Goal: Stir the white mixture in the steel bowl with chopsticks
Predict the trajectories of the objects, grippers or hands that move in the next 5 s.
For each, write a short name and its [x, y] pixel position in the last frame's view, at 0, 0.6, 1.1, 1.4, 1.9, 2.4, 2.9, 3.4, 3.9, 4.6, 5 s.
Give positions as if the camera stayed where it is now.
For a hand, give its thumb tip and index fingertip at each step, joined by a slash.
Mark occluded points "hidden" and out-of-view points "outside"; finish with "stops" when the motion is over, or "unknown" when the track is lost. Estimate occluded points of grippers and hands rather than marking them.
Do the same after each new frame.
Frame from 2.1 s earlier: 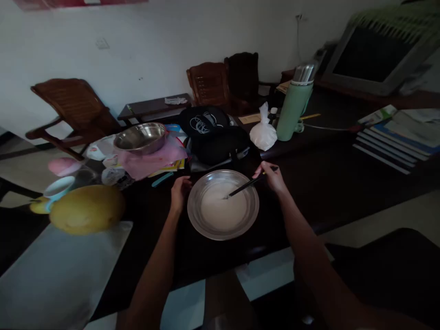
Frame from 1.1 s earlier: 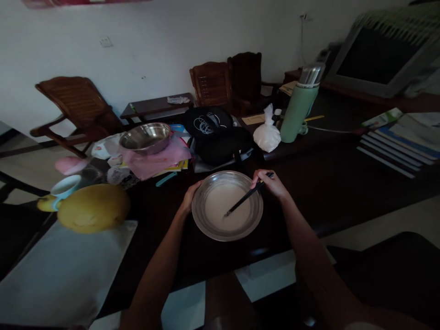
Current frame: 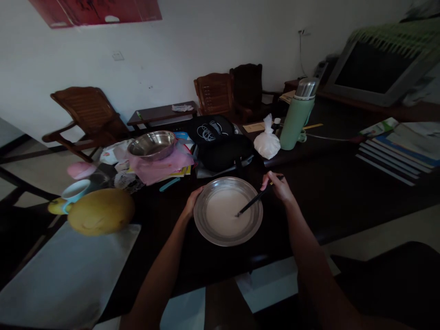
black chopsticks: [259, 196] [252, 189] [259, 191] [249, 192] [254, 189] [258, 189] [260, 195] [248, 197] [247, 190] [246, 195] [252, 198]
right hand: [266, 172]/[260, 185] [264, 173]/[258, 184] [269, 169]/[263, 181] [260, 175]/[255, 183] [264, 172]/[259, 180] [269, 169]/[262, 180] [273, 172]/[270, 182] [256, 178]/[255, 181] [260, 176]/[257, 183] [255, 180]/[252, 187] [258, 177]/[256, 185]

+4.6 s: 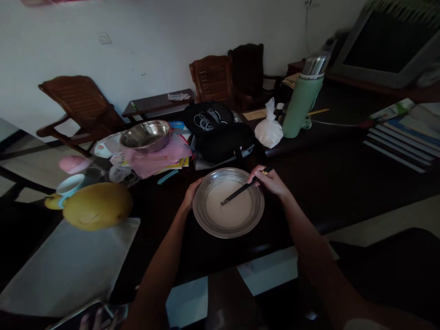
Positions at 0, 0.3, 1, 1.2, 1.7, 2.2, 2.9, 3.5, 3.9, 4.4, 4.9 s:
black chopsticks: [246, 186] [252, 189] [257, 181] [247, 188] [250, 179] [253, 182] [252, 179] [248, 188] [248, 188] [249, 183] [256, 184]
right hand: [256, 170]/[253, 178] [260, 167]/[257, 176] [263, 163]/[262, 174] [255, 171]/[254, 179] [258, 168]/[257, 174] [259, 167]/[259, 175] [259, 167]/[258, 175] [255, 172]/[254, 180] [256, 172]/[254, 181] [256, 170]/[254, 179] [261, 165]/[259, 176]

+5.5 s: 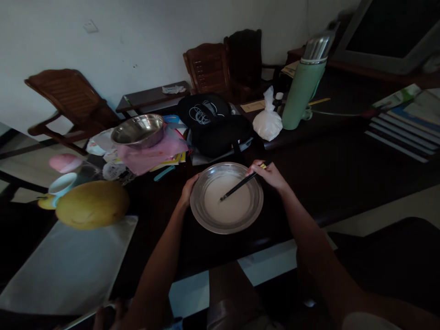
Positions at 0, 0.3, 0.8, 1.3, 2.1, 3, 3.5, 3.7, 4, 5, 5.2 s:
black chopsticks: [245, 181] [252, 183] [245, 181] [249, 175] [251, 174] [253, 181] [246, 184] [255, 177] [248, 174] [250, 184] [250, 174]
right hand: [253, 166]/[251, 175] [256, 163]/[256, 174] [254, 165]/[252, 174] [257, 160]/[255, 170] [258, 160]/[256, 169] [258, 159]/[257, 171] [253, 165]/[252, 175] [259, 159]/[257, 170] [257, 161]/[254, 170] [255, 164]/[254, 175] [258, 159]/[256, 169]

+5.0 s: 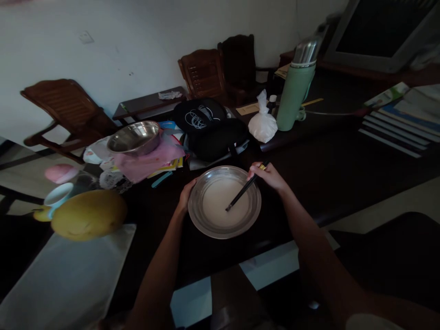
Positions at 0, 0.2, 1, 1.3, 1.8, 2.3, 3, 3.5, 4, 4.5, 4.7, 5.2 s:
black chopsticks: [247, 186] [247, 176] [252, 177] [245, 176] [251, 180] [244, 186] [248, 185] [243, 183] [248, 178] [252, 180] [242, 179] [250, 175]

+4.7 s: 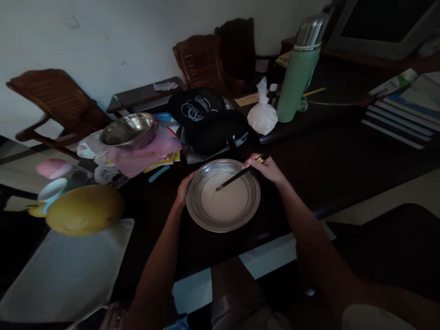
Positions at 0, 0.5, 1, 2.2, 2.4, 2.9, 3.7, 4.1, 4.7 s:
black chopsticks: [241, 173] [249, 169] [247, 179] [242, 176] [248, 176] [241, 180] [242, 175] [244, 171] [243, 176]
right hand: [250, 160]/[248, 168] [255, 152]/[253, 163] [251, 157]/[251, 168] [249, 158]/[248, 168] [252, 156]/[252, 168] [247, 160]/[248, 171] stops

